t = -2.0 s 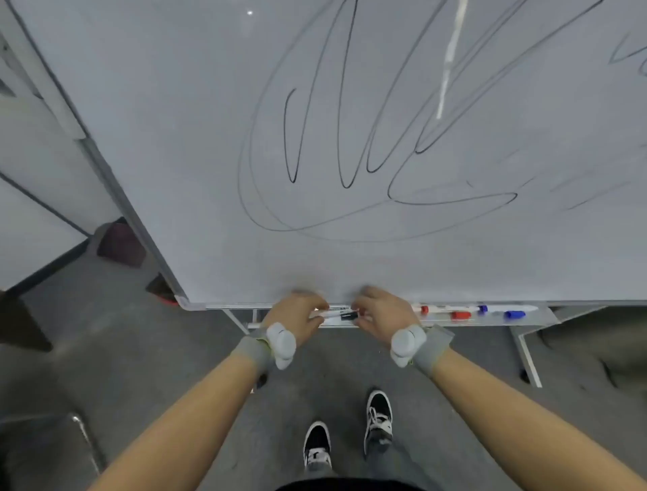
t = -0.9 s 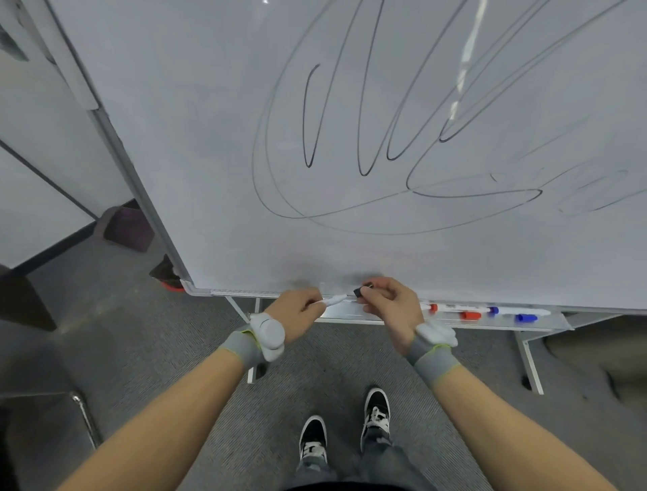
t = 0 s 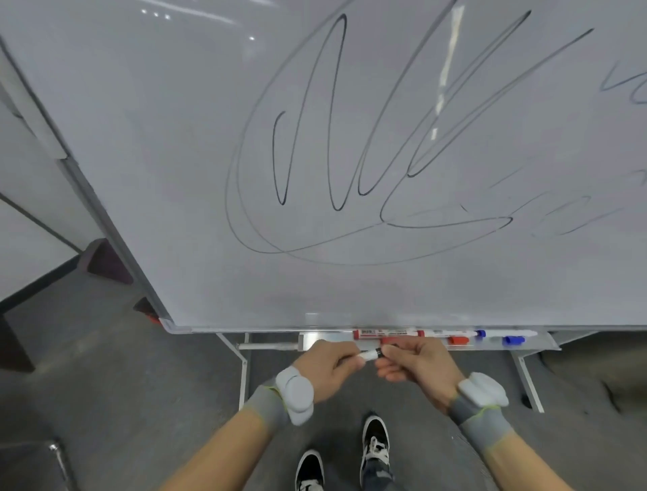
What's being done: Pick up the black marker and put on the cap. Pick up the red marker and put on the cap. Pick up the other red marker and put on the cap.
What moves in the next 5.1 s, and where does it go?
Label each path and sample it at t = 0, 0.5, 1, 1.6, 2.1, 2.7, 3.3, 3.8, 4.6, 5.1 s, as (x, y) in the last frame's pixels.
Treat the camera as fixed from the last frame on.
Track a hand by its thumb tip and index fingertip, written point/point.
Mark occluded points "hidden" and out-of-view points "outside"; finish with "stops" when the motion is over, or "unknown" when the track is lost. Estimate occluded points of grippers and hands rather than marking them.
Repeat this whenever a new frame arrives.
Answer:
black marker with white barrel: (362, 356) (328, 332) (330, 333) (316, 332) stops
black marker cap: (381, 352) (350, 328) (347, 331) stops
thick red marker with red label: (380, 333) (380, 333) (380, 333) (399, 339) (400, 326) (421, 333) (435, 334) (446, 336) (391, 337) (376, 337)
thick red marker cap: hidden (390, 340) (397, 343) (448, 332) (457, 326) (455, 326) (457, 330) (457, 333) (398, 338) (393, 336)
slim red marker with white barrel: (446, 333) (446, 333) (446, 333) (446, 333) (446, 333) (446, 333) (446, 333) (446, 333) (446, 333) (460, 329)
slim red marker cap: (458, 340) (458, 340) (458, 340) hidden hidden hidden hidden hidden (455, 339) (472, 331)
left hand: (362, 357)/(353, 369) (322, 338)/(327, 326) (315, 346)/(321, 334) (385, 345)/(384, 337) (391, 330)/(387, 328) (414, 334)/(406, 337) (429, 334)/(422, 339) (437, 334)/(431, 346) (378, 345)/(379, 333) (445, 333)/(443, 320)
right hand: (384, 351)/(380, 348) (401, 338)/(399, 325) (399, 344)/(396, 338) (443, 338)/(445, 330) (456, 330)/(453, 321) (457, 330)/(451, 322) (461, 333)/(453, 324) (462, 334)/(452, 327) (461, 346)/(459, 339) (480, 336)/(479, 330)

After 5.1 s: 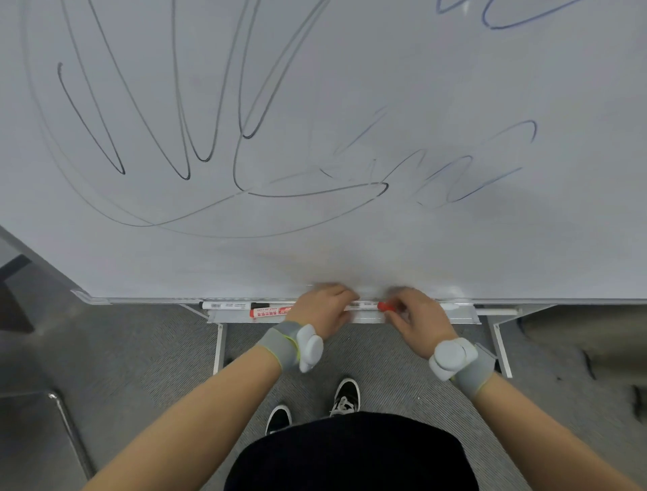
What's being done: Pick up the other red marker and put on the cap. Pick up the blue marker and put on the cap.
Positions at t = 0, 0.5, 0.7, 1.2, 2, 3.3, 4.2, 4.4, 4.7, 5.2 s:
slim red marker with white barrel: (360, 305) (368, 305) (358, 296) (362, 302) (378, 301) (364, 310) stops
slim red marker cap: (387, 306) (431, 302) (424, 300) (398, 296) (404, 297) hidden hidden hidden hidden (388, 309)
blue marker with white barrel: (421, 307) (421, 307) (421, 307) (421, 307) (421, 307) (449, 304) (444, 300) (448, 303) (435, 314) (428, 309)
blue marker cap: hidden hidden hidden hidden hidden (487, 300) (465, 297) (470, 302) (466, 311) (462, 311)
left hand: (350, 308)/(353, 295) (361, 313)/(358, 304) (352, 302)/(346, 299) (358, 304)/(346, 315) (380, 305)/(380, 298) (416, 312)/(415, 317) (430, 300)/(410, 309) (436, 305)/(416, 314) (421, 320)/(409, 317) (369, 327)/(363, 324)
right hand: (386, 312)/(389, 305) (428, 307)/(423, 299) (423, 303)/(419, 294) (396, 296)/(390, 295) (421, 302)/(423, 288) (488, 307)/(488, 301) (464, 297)/(457, 298) (463, 301)/(459, 305) (453, 317)/(447, 310) (451, 318)/(454, 307)

